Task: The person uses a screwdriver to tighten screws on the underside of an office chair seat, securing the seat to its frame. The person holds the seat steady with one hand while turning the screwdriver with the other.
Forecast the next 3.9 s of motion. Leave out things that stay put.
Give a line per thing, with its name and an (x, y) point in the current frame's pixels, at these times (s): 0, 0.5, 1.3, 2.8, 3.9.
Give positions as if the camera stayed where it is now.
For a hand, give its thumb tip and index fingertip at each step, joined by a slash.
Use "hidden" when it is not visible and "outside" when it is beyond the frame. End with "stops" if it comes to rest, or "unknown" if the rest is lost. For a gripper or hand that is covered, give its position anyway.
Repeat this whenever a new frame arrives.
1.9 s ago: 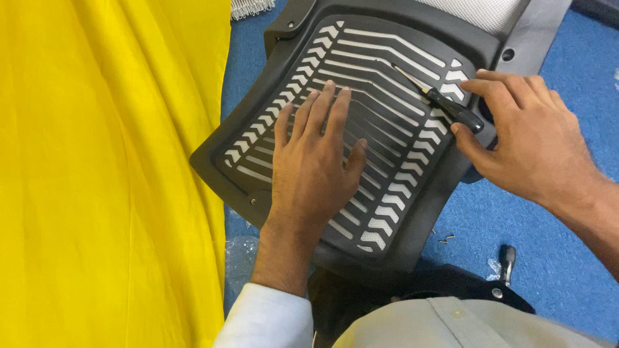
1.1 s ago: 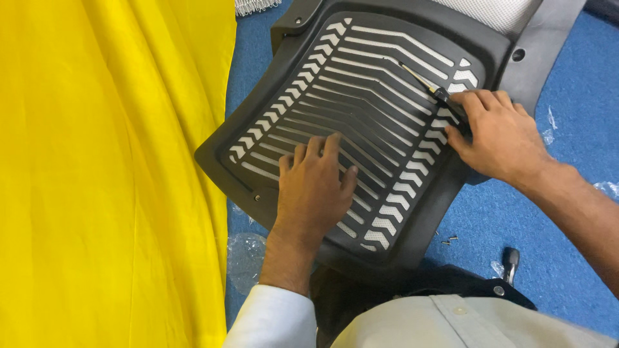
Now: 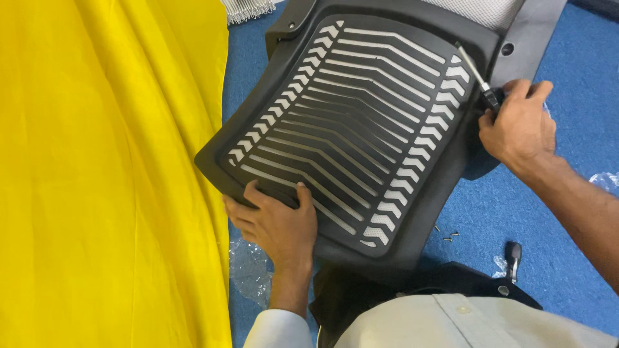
black-handled screwdriver: (489, 96) (481, 109) (465, 132) (461, 134) (418, 158)
office chair with black slatted back: (363, 118) (358, 120) (347, 119) (346, 118) (324, 116)
left hand: (300, 187)/(247, 184) (295, 180)/(245, 173) (275, 177)/(235, 168) (412, 222)/(405, 149) (333, 212)/(358, 180)
right hand: (485, 114)/(515, 90) (481, 128)/(526, 106) (468, 149)/(512, 128) (448, 157)/(472, 153) (412, 180)/(433, 182)

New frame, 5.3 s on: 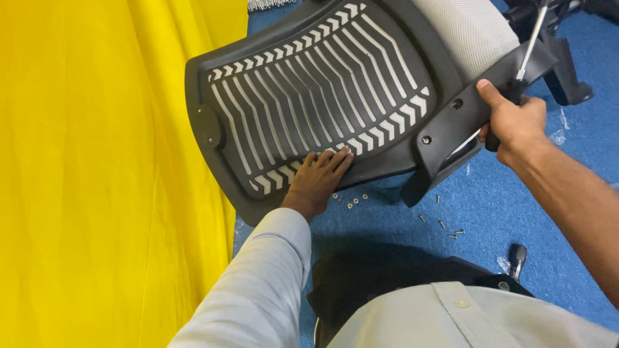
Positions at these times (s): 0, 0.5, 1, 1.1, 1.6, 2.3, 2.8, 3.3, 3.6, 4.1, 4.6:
black-handled screwdriver: (518, 85) (524, 120) (528, 99) (530, 101) (514, 101) (570, 109) (539, 106) (487, 137) (475, 135) (474, 140) (474, 147)
office chair with black slatted back: (343, 87) (346, 95) (338, 89) (341, 88) (338, 88) (355, 86) (341, 93) (330, 97) (334, 99) (335, 94) (335, 94)
left hand: (322, 192)/(352, 155) (310, 206)/(343, 167) (399, 192)/(396, 142) (400, 192)/(399, 143) (402, 193)/(394, 138) (432, 192)/(427, 147) (415, 192)/(410, 146) (401, 201)/(397, 155) (404, 202)/(400, 153) (426, 181)/(410, 148) (423, 176)/(411, 157)
right hand: (481, 84)/(485, 102) (485, 113)/(488, 125) (485, 96)/(491, 110) (486, 95)/(492, 110) (470, 95)/(478, 111) (516, 99)/(522, 113) (490, 100)/(501, 122) (479, 151)/(509, 148) (502, 154)/(507, 126) (494, 157)/(511, 123) (491, 161)/(511, 131)

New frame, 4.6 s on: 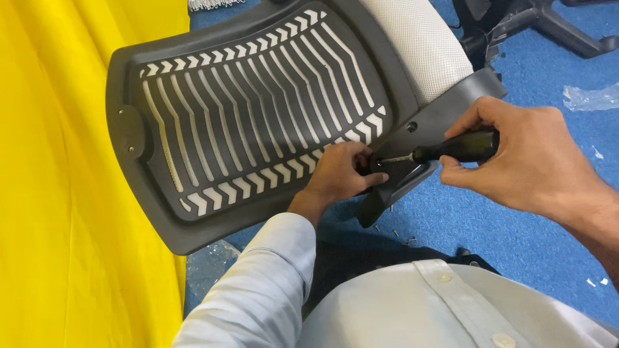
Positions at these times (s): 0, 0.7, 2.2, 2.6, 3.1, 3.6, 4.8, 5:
black-handled screwdriver: (430, 153) (409, 136) (399, 142) (412, 126) (401, 142) (394, 147) (402, 148) (403, 147)
left hand: (384, 180)/(372, 162) (375, 168)/(368, 157) (377, 160)/(370, 155) (377, 162)/(370, 153) (376, 166)/(370, 156) (383, 167)/(386, 158) stops
right hand: (446, 165)/(462, 137) (386, 138)/(426, 130) (406, 135)/(419, 119) (398, 146)/(415, 95) (405, 132)/(436, 116) (394, 132)/(406, 95) (393, 138)/(463, 123) (402, 133)/(451, 121)

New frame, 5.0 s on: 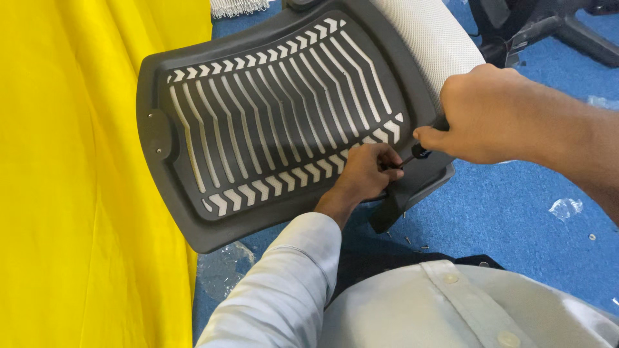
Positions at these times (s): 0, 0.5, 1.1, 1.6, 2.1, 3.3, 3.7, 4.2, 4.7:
left hand: (402, 174)/(399, 162) (401, 175)/(400, 163) (407, 189)/(394, 152) (404, 186)/(394, 149) (407, 185)/(396, 151) (404, 170)/(401, 165) (395, 173)/(399, 153) (410, 192)/(395, 148) (421, 200)/(394, 146)
right hand: (422, 137)/(472, 126) (435, 155)/(450, 127) (427, 123)/(464, 122) (441, 146)/(435, 129) (423, 136)/(467, 126) (418, 114)/(470, 123) (415, 128)/(457, 120) (413, 127)/(439, 108) (411, 133)/(444, 115)

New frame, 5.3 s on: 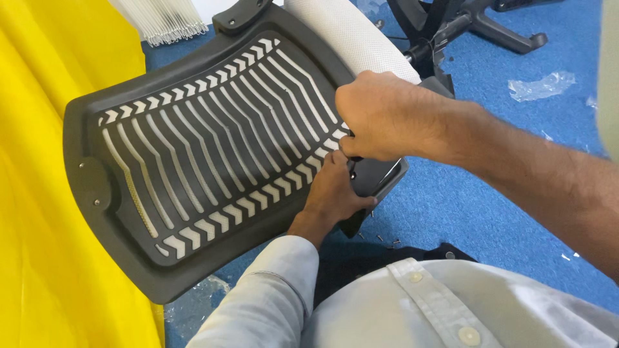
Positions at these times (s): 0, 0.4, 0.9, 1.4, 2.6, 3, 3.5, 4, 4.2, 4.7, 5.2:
black-handled screwdriver: (355, 159) (362, 135) (354, 163) (354, 166) (359, 152) (368, 152) (364, 154) (358, 138) (358, 138) (357, 135) (354, 133)
left hand: (376, 205)/(347, 157) (370, 201)/(343, 165) (362, 175)/(352, 159) (368, 182)/(351, 163) (349, 167)/(351, 161) (362, 177)/(346, 154) (357, 196)/(324, 161) (372, 188)/(340, 155) (375, 205)/(341, 153) (369, 212)/(335, 159) (360, 196)/(353, 215)
right hand: (347, 145)/(371, 127) (365, 150)/(374, 136) (330, 125)/(344, 106) (348, 143)/(370, 136) (336, 142)/(346, 108) (373, 157)/(364, 142) (384, 158)/(363, 128) (374, 138)/(359, 118) (369, 141)/(353, 118) (370, 134)/(360, 112) (367, 131)/(356, 109)

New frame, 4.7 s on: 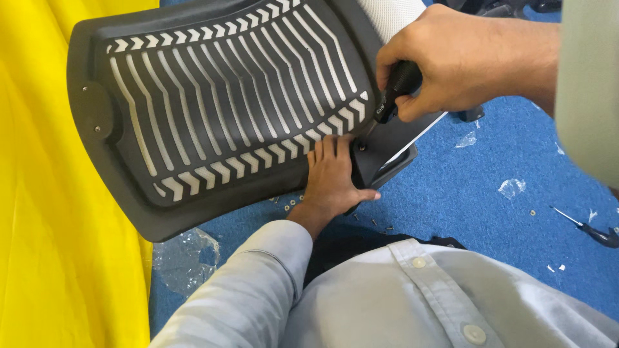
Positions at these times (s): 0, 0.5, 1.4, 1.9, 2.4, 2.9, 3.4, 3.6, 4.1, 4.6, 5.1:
black-handled screwdriver: (385, 108) (381, 106) (374, 101) (374, 105) (375, 88) (376, 96) stops
office chair with black slatted back: (275, 80) (277, 80) (270, 71) (267, 71) stops
left hand: (376, 195)/(350, 136) (368, 179)/(357, 198) (313, 137)/(314, 143) stops
right hand: (399, 109)/(392, 85) (396, 106)/(388, 81) (395, 96)/(372, 82) (374, 93)/(379, 80) (381, 72)/(374, 46) (367, 69)/(383, 49) (357, 70)/(393, 33) (360, 36)/(401, 18) (350, 80)/(368, 37) (376, 82)/(381, 66) (350, 71)/(382, 25)

